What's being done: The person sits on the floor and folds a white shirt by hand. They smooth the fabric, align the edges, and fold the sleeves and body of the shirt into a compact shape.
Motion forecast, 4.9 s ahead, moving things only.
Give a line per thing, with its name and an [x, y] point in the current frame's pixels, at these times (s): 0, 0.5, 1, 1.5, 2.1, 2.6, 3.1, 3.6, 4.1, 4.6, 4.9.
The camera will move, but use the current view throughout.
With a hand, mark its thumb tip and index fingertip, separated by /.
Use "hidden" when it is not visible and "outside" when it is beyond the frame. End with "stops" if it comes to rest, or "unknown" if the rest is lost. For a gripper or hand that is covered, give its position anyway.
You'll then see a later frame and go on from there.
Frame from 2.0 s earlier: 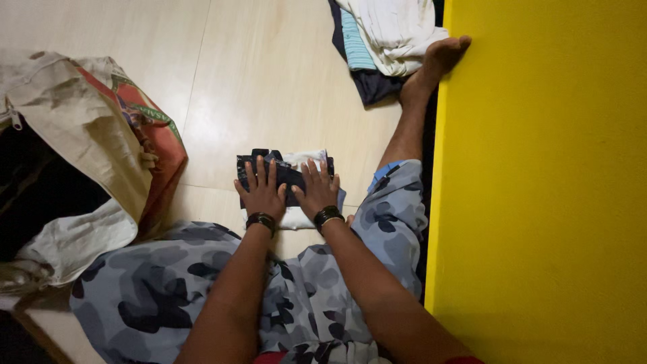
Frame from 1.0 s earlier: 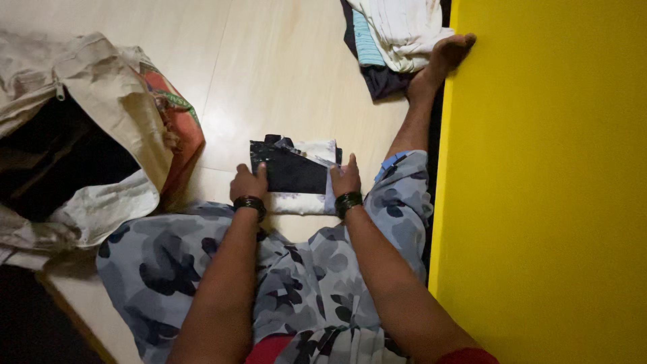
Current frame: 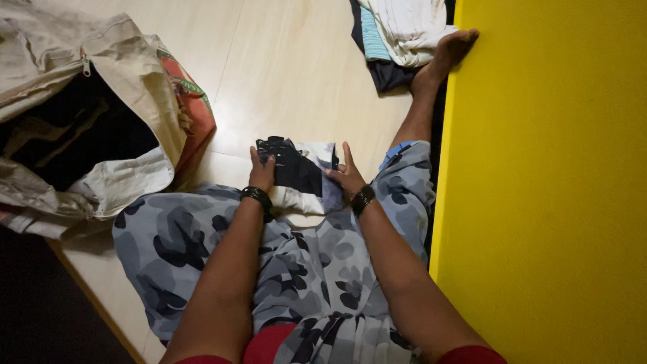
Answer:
folded black and white garment: [297, 176] [280, 159] [83, 137] [135, 135] [141, 131] [135, 117] hidden hidden hidden hidden hidden
beige and red zippered cloth bag: [99, 123] [99, 123] [99, 123] [76, 115] [79, 122] [75, 126] [59, 125] [110, 125] stops
left hand: [273, 158]/[250, 146] [250, 161]/[249, 140] [102, 165]/[71, 149] [106, 148]/[77, 145] [116, 163]/[105, 156] [172, 152]/[161, 123] [164, 123]/[151, 99] [149, 139]/[134, 111] [306, 142]/[290, 116] [296, 164]/[278, 141] [295, 162]/[278, 139]
right hand: [326, 171]/[346, 140] [325, 155]/[321, 139] [135, 172]/[94, 118] [193, 158]/[204, 121] [193, 144]/[205, 152] [185, 126]/[197, 133] [182, 121]/[190, 134] [244, 131]/[239, 133] [351, 141]/[346, 137] [388, 80]/[388, 77] [383, 63]/[386, 58]

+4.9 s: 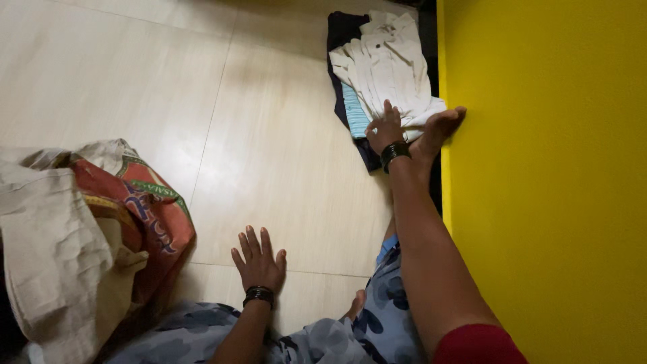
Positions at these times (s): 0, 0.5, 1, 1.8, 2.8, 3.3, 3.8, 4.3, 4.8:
white button-up shirt: [394, 71] [397, 77] [408, 77] [315, 240] [301, 246] [292, 255] [295, 246] [322, 236] [295, 266]
left hand: [282, 252]/[262, 229] [282, 251]/[263, 229] [281, 253]/[263, 230] [276, 248]/[264, 225] [219, 251]/[206, 228] [212, 251]/[215, 239] [198, 256]/[200, 246] [194, 250]/[180, 242] [231, 242]/[229, 234]
right hand: [367, 133]/[370, 127] [374, 143]/[381, 127] [459, 70]/[455, 62] [440, 198]/[424, 189] [364, 227]/[359, 227] [379, 231]/[405, 210] [362, 221]/[365, 208] [438, 222]/[424, 197] [355, 273]/[363, 237]

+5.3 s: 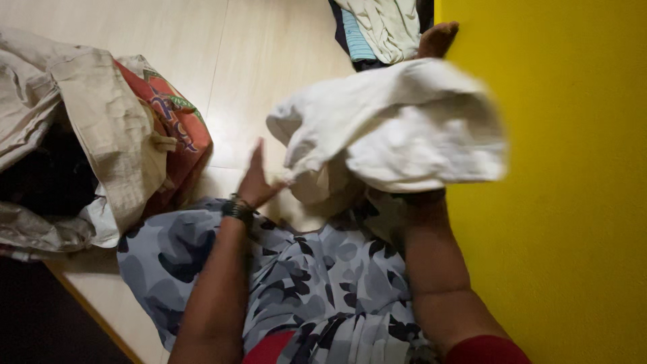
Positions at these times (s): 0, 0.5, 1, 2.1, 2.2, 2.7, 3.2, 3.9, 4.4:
white button-up shirt: [379, 129] [439, 148] [326, 104] [294, 104] [294, 105] [303, 113] [299, 120] stops
left hand: [288, 177]/[262, 136] [276, 153]/[269, 123] [226, 111]/[201, 89] [288, 187]/[289, 171] [285, 184]/[288, 175] [296, 183]/[294, 172] [304, 187]/[299, 177] [304, 184]/[301, 177] [300, 181]/[302, 176]
right hand: [346, 156]/[353, 136] [382, 140]/[387, 124] [433, 39]/[438, 25] [306, 189]/[309, 163] [309, 184]/[315, 156] [323, 174]/[325, 171] [318, 189]/[320, 188] [318, 178]/[319, 176] [311, 184]/[313, 180]

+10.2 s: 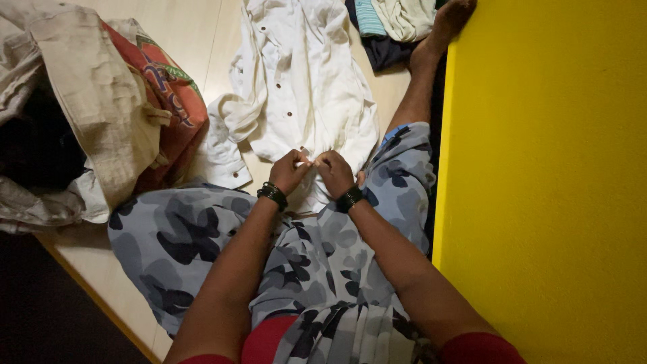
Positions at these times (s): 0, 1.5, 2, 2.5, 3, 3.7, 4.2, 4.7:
left hand: [308, 164]/[302, 163] [305, 165]/[306, 168] [296, 159]/[285, 146] [294, 159]/[295, 139] [298, 163]/[300, 152] [303, 159]/[303, 160] [310, 165]/[307, 163] [300, 164]/[296, 174]
right hand: [318, 162]/[320, 162] [312, 169]/[314, 162] [328, 169]/[325, 162] [327, 176]/[321, 177] [306, 157]/[309, 153] [310, 166]/[313, 160] [315, 164]/[317, 162] [339, 148]/[340, 150]

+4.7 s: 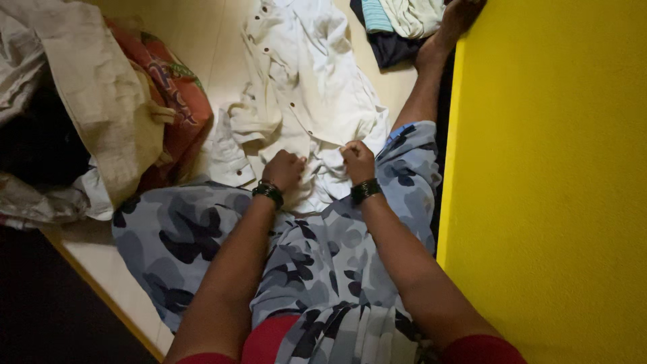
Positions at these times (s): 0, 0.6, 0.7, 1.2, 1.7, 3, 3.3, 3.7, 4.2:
white button-up shirt: [308, 107] [304, 113] [304, 113] [305, 115] [305, 116] [303, 116] [303, 117] [302, 117] [299, 122]
left hand: [303, 163]/[298, 173] [292, 157]/[297, 144] [292, 157]/[298, 146] [307, 168]/[312, 147] [314, 164]/[309, 158] [305, 164]/[308, 165] [302, 166]/[292, 151] [301, 161]/[296, 135] [302, 158]/[298, 148]
right hand: [342, 147]/[343, 149] [334, 175]/[332, 173] [342, 166]/[339, 161] [306, 165]/[311, 160] [324, 160]/[324, 160] [330, 161]/[326, 153] [343, 155]/[340, 148] [333, 177]/[327, 174] [332, 166]/[333, 147]

